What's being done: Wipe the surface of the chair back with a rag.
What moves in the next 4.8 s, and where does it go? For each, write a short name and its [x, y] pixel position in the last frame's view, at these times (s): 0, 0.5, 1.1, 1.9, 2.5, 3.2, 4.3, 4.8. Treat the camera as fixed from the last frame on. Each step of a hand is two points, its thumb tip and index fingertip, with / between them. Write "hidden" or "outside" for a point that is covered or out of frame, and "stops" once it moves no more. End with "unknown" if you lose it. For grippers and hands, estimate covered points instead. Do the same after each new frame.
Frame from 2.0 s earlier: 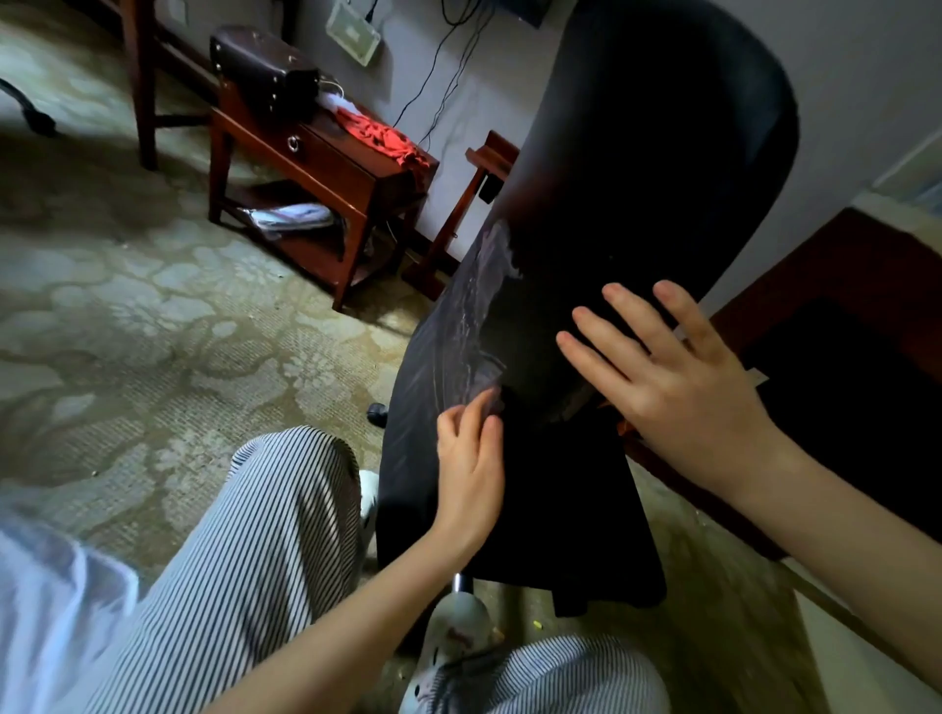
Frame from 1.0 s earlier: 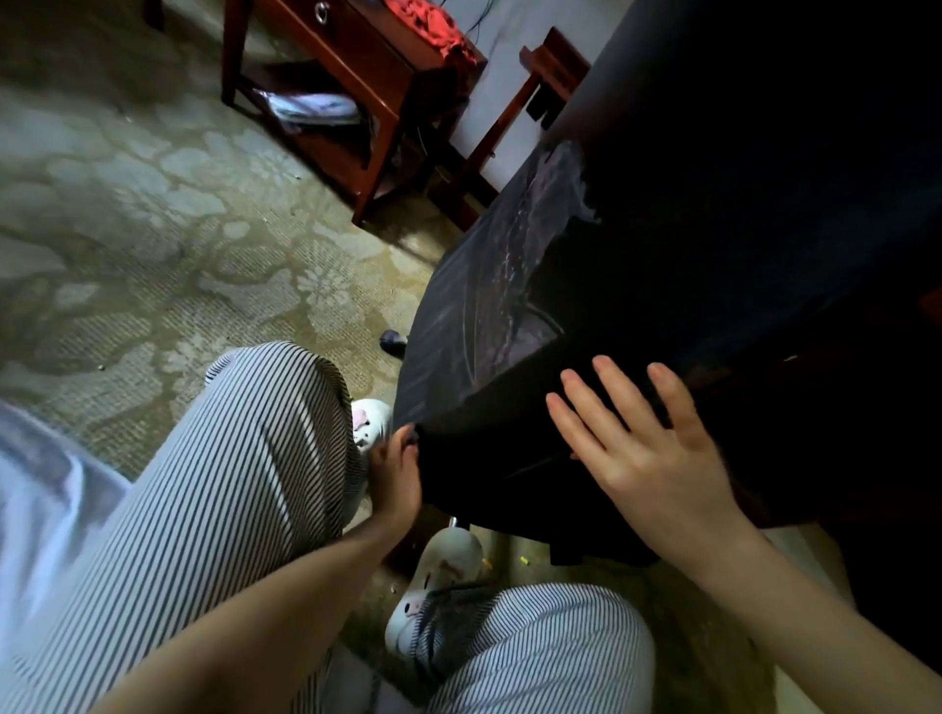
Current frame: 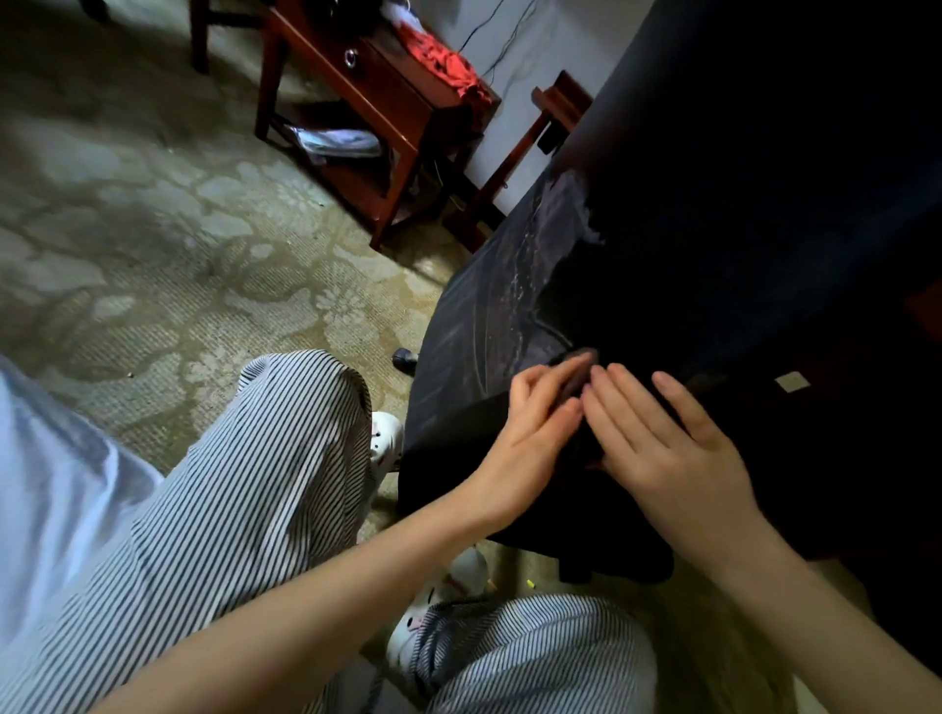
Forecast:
brown rag: [570, 374] [591, 326] [468, 402] [447, 420] [646, 357] [549, 423] [500, 418] [723, 292]
black office chair: [648, 302] [658, 295] [630, 296] [651, 305] [731, 336] [689, 349] [713, 336] [803, 340]
left hand: [577, 402]/[590, 357] [602, 352]/[606, 307] [468, 415]/[471, 386] [452, 421]/[454, 403] [664, 398]/[666, 327] [562, 448]/[559, 401] [513, 432]/[502, 394] [741, 336]/[740, 260]
right hand: [614, 420]/[603, 369] [647, 430]/[651, 344] [636, 435]/[628, 348] [631, 447]/[631, 356] [642, 513]/[693, 445] [647, 470]/[640, 400] [614, 450]/[627, 399] [752, 399]/[783, 317]

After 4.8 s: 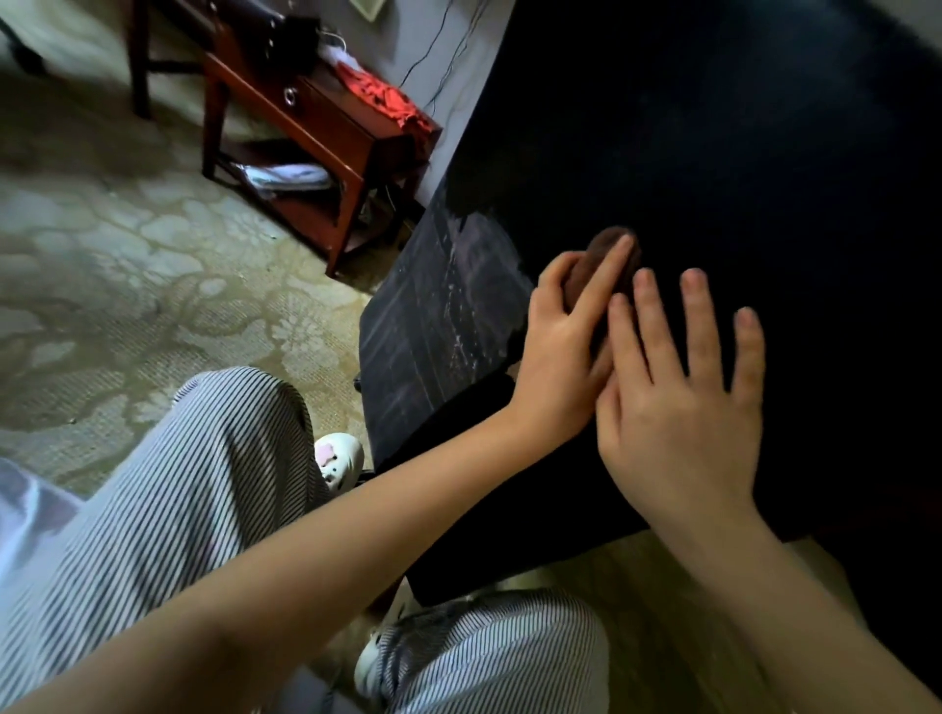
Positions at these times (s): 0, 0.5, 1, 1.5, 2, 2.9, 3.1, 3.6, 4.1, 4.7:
brown rag: [601, 269] [511, 323] [377, 443] [405, 423] [570, 275] [524, 312] [481, 341] [379, 409] [391, 406] [543, 306]
black office chair: [662, 302] [606, 309] [552, 316] [563, 317] [624, 299] [608, 319] [585, 324] [545, 322] [553, 319] [601, 316]
left hand: [619, 307]/[612, 240] [527, 357]/[521, 306] [389, 457]/[379, 439] [418, 426]/[408, 404] [564, 301]/[564, 254] [539, 321]/[533, 293] [491, 350]/[486, 324] [387, 412]/[380, 399] [392, 409]/[387, 400] [550, 337]/[550, 293]
right hand: [629, 360]/[646, 284] [536, 373]/[554, 322] [529, 375]/[541, 325] [522, 380]/[539, 334] [580, 365]/[601, 298] [577, 348]/[590, 293] [562, 351]/[573, 297] [548, 354]/[555, 300] [550, 354]/[557, 299] [566, 389]/[577, 336]

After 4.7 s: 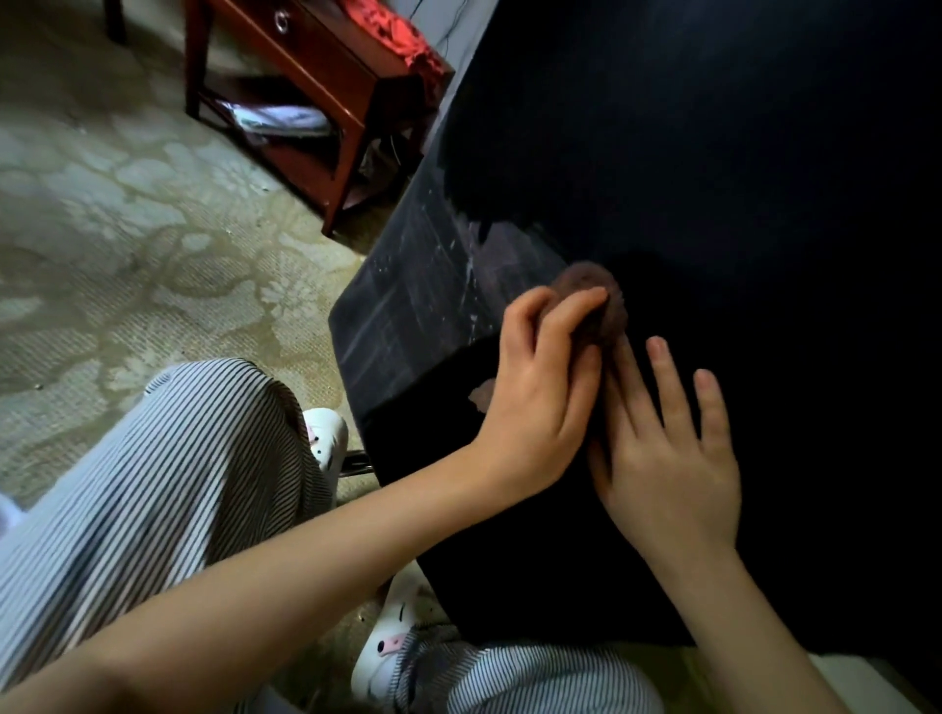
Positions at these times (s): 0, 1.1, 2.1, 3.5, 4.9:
brown rag: [584, 303] [448, 380] [409, 400] [511, 327] [446, 327]
black office chair: [655, 317] [613, 340] [630, 347] [641, 346] [638, 331]
left hand: [591, 344]/[595, 286] [455, 402]/[448, 359] [406, 398]/[399, 383] [529, 356]/[510, 295] [472, 348]/[446, 298]
right hand: [602, 406]/[621, 340] [611, 388]/[610, 323] [604, 386]/[601, 323] [601, 385]/[628, 318] [563, 375]/[570, 312]

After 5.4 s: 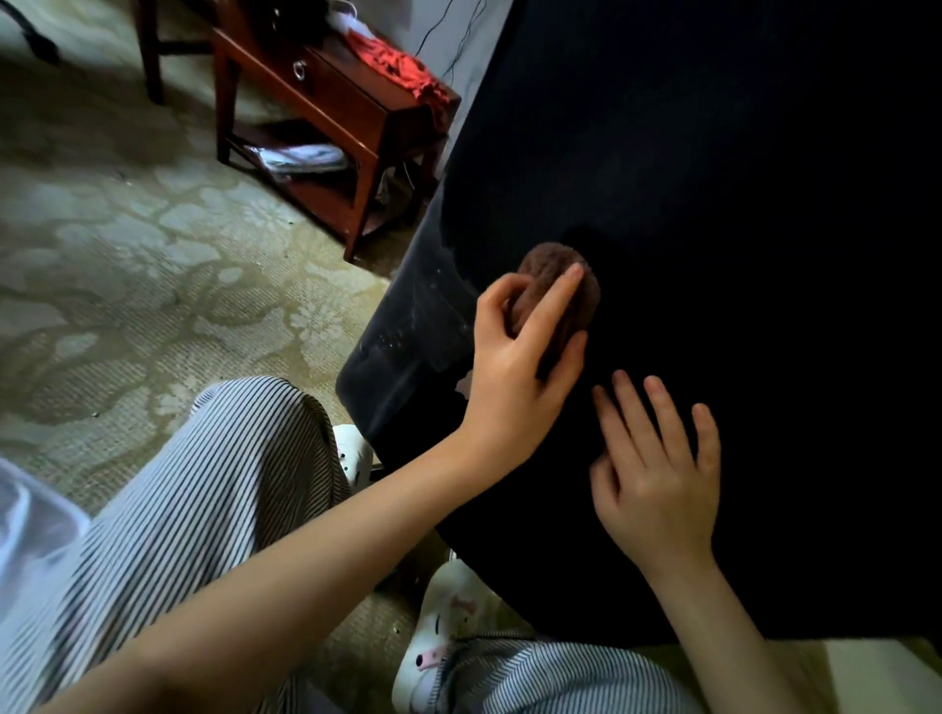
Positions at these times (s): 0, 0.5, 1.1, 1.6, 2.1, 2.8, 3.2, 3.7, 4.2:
brown rag: [553, 291] [532, 307] [395, 376] [362, 419] [447, 317] [517, 293] [470, 327] [364, 373] [357, 430]
black office chair: [670, 324] [624, 333] [596, 331] [586, 314] [600, 303] [647, 311] [620, 323] [591, 316] [579, 306]
left hand: [572, 333]/[564, 266] [550, 336]/[535, 290] [415, 390]/[389, 356] [365, 419]/[357, 408] [472, 338]/[442, 291] [528, 321]/[529, 271] [483, 347]/[474, 301] [382, 382]/[356, 356] [348, 417]/[349, 420]
right hand: [612, 433]/[608, 374] [550, 365]/[568, 297] [549, 354]/[544, 294] [542, 351]/[536, 292] [544, 355]/[537, 297] [577, 421]/[573, 360] [522, 361]/[513, 302] [506, 337]/[498, 275] [497, 326]/[491, 265]

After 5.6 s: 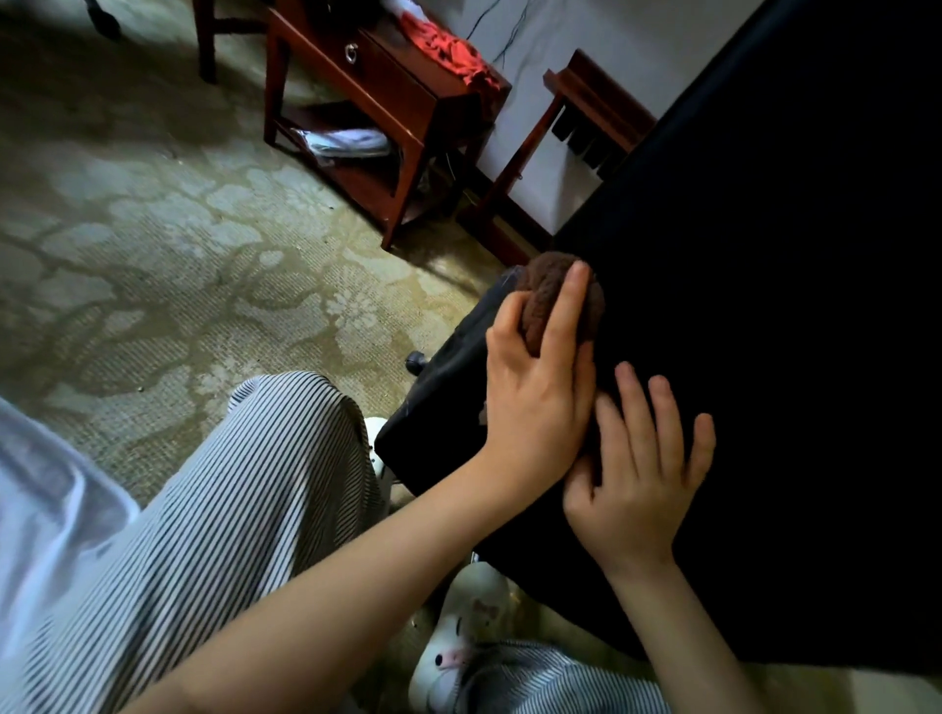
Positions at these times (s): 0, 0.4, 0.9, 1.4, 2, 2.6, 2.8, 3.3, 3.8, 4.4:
brown rag: [558, 300] [487, 386] [519, 255] [489, 314] [391, 395] [390, 415] [420, 368] [520, 278] [727, 159] outside
black office chair: [714, 383] [707, 382] [718, 378] [695, 380] [651, 368] [630, 356] [629, 347] [714, 307] [864, 380] outside
left hand: [583, 334]/[574, 269] [513, 411]/[496, 358] [549, 282]/[521, 216] [509, 342]/[498, 285] [401, 402]/[402, 381] [389, 414]/[385, 402] [425, 373]/[410, 347] [539, 295]/[519, 247] [764, 187]/[741, 101] outside
right hand: [599, 431]/[605, 383] [565, 382]/[557, 323] [548, 397]/[555, 336] [566, 406]/[555, 348] [563, 390]/[546, 337] [547, 353]/[531, 301] [537, 332]/[526, 283] [589, 371]/[587, 328] [845, 411]/[823, 336] outside

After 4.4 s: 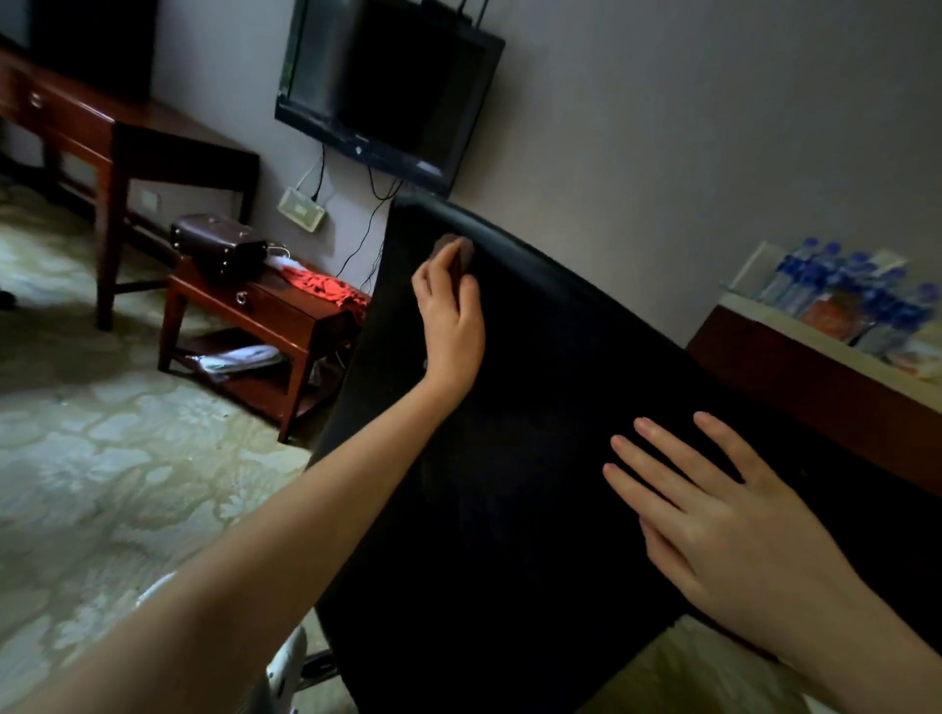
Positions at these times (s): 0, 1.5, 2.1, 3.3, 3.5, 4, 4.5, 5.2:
brown rag: [452, 256] [540, 539] [473, 495] [363, 525] [339, 469] [379, 521] [394, 608] [400, 605]
black office chair: [530, 493] [500, 453] [500, 456] [438, 485] [425, 475] [455, 466] [461, 483] [477, 490]
left hand: [468, 277]/[459, 245] [572, 580]/[577, 534] [492, 513]/[484, 475] [367, 537]/[399, 525] [342, 491]/[366, 464] [378, 542]/[384, 501] [410, 632]/[421, 603] [416, 625]/[427, 606]
right hand: [643, 509]/[624, 464] [635, 599]/[585, 512] [669, 538]/[606, 508] [490, 598]/[463, 539] [474, 593]/[447, 542] [449, 585]/[446, 548] [430, 653]/[447, 594] [426, 630]/[431, 589]

